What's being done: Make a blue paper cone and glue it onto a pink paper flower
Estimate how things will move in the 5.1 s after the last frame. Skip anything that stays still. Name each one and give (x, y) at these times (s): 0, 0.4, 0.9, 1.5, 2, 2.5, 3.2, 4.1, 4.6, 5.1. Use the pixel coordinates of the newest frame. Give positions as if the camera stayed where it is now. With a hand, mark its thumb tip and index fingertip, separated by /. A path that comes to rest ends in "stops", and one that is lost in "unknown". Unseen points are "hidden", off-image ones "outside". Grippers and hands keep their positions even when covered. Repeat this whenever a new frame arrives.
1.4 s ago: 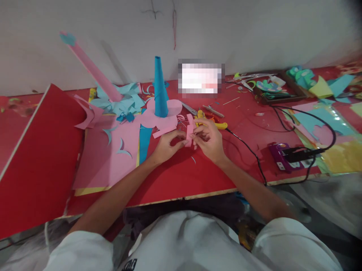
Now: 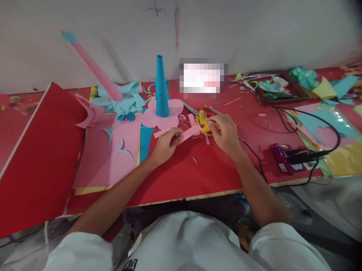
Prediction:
yellow hot glue gun: (206, 122) (208, 123) (207, 121) (222, 114) (218, 117) (207, 125) (206, 127) (207, 127) (217, 118) (210, 124)
pink paper strip: (189, 132) (185, 134) (180, 134) (177, 131) (183, 141) (179, 138) (179, 139) (182, 138) (180, 138) (178, 138)
left hand: (182, 136)/(182, 136) (174, 136)/(175, 138) (175, 136)/(178, 138) (171, 135)/(174, 137) (171, 130)/(167, 132) (169, 132)/(166, 133) (170, 133)/(168, 135) (173, 137)/(175, 138) (170, 137)/(167, 136) (168, 140)/(166, 139)
right hand: (208, 123)/(206, 126) (215, 132)/(208, 120) (214, 124)/(209, 118) (207, 122)/(217, 126) (211, 124)/(215, 127) (205, 131)/(209, 125) (205, 131)/(208, 128) (208, 133)/(208, 128) (221, 122)/(216, 116) (222, 131)/(210, 120)

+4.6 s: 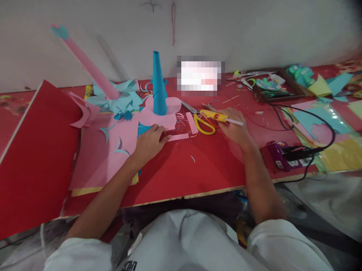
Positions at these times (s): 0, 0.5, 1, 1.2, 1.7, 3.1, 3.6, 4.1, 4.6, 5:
yellow hot glue gun: (215, 116) (208, 122) (211, 121) stops
pink paper strip: (178, 137) (176, 137) (177, 139) (179, 135) (184, 139) (180, 130) (186, 136) (182, 130) (186, 135) (167, 125)
left hand: (168, 136)/(165, 135) (166, 139)/(164, 138) (167, 142)/(165, 139) (168, 138)/(169, 139) (177, 140)/(179, 142) (172, 134)/(172, 137) (179, 136)/(177, 139) (176, 132)/(172, 136) (181, 136)/(178, 140) (159, 126)/(159, 129)
right hand: (219, 121)/(214, 114) (220, 129)/(208, 119) (221, 124)/(209, 115) (210, 123)/(201, 121) (184, 142)/(182, 138) (217, 116)/(214, 121) (191, 134)/(192, 135) (225, 111)/(223, 128) (194, 130)/(197, 136) (227, 110)/(225, 128)

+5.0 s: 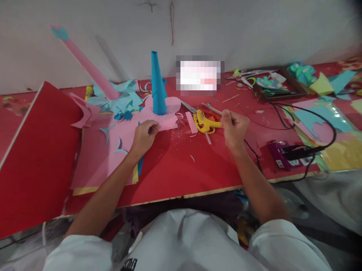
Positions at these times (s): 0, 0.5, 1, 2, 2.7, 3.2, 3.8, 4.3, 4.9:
pink paper strip: (166, 124) (164, 120) (163, 120) (179, 132) (181, 136) (181, 131) (162, 117) stops
left hand: (158, 126)/(159, 128) (154, 121)/(155, 120) (150, 120)/(152, 119) (171, 132)/(170, 135) (176, 135)/(177, 139) (170, 129)/(169, 135) (150, 118)/(150, 113) (157, 123)/(161, 120) (161, 126)/(165, 125)
right hand: (225, 110)/(224, 127) (186, 136)/(185, 127) (185, 136)/(184, 126) (181, 146)/(180, 126) (186, 135)/(183, 137) (193, 129)/(190, 132) (184, 138)/(184, 129) (185, 140)/(182, 129) (184, 138)/(186, 127)

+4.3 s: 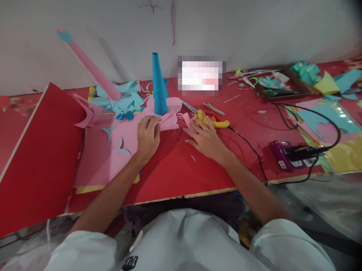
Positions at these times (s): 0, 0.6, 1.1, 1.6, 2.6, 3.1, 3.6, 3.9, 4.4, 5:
pink paper strip: (188, 120) (191, 119) (192, 121) (194, 125) (190, 131) (181, 151) (177, 136) (174, 134) (183, 136) (179, 136)
pink paper strip: hidden hidden hidden hidden (193, 137) (188, 132) (194, 132) (190, 129) (197, 135) (197, 135)
left hand: (158, 123)/(162, 121) (162, 126)/(166, 125) (162, 126)/(166, 126) (162, 127)/(167, 126) (163, 128)/(169, 128) (176, 137)/(177, 137) (166, 127)/(165, 130) (176, 133)/(174, 134) (173, 131)/(173, 129) (169, 133)/(171, 130)
right hand: (186, 140)/(183, 129) (185, 138)/(187, 127) (192, 134)/(186, 130) (196, 132)/(188, 129) (193, 132)/(184, 124) (188, 135)/(179, 134) (188, 135)/(184, 124) (186, 138)/(181, 136) (198, 128)/(191, 129) (219, 129)/(207, 119)

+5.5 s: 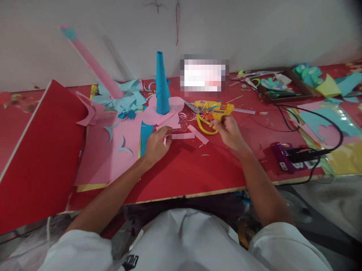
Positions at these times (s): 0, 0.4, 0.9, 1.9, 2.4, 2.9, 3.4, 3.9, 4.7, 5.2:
yellow hot glue gun: (215, 110) (211, 120) (209, 124) (213, 121) stops
pink paper strip: (181, 136) (179, 137) (179, 137) (179, 137) (180, 138) (182, 138) (184, 136) (183, 135) (186, 134) (189, 138)
left hand: (169, 136)/(173, 132) (165, 136)/(170, 132) (165, 136)/(170, 132) (165, 137)/(170, 132) (173, 136)/(171, 129) (173, 135)/(176, 124) (173, 135)/(174, 133) (172, 134)/(175, 132) (180, 135)/(178, 134) (184, 143)/(181, 146)
right hand: (214, 119)/(210, 123) (202, 126)/(207, 124) (205, 129)/(210, 122) (213, 127)/(216, 123) (218, 124)/(213, 114) (225, 125)/(213, 114) (221, 126)/(210, 118) (215, 122)/(206, 118) (191, 135)/(195, 137) (192, 135)/(193, 133)

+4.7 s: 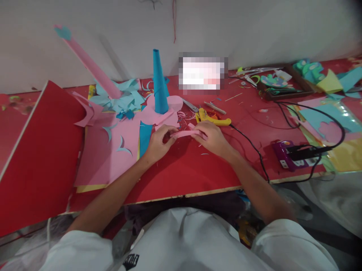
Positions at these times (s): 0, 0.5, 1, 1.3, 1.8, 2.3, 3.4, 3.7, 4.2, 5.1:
pink paper strip: (195, 130) (195, 130) (197, 133) (206, 128) (196, 126) (199, 132) stops
left hand: (179, 134)/(177, 133) (183, 143)/(180, 145) (182, 143)/(181, 146) (182, 141)/(180, 146) (183, 143)/(181, 146) (182, 140)/(178, 144) (182, 140)/(179, 145) stops
right hand: (190, 134)/(194, 136) (191, 135)/(192, 132) (195, 129)/(198, 132) (215, 115)/(212, 126) (191, 132)/(195, 136) (208, 119)/(206, 132) (205, 121)/(205, 132) (187, 135)/(188, 132) (211, 115)/(208, 120) (191, 130)/(193, 138)

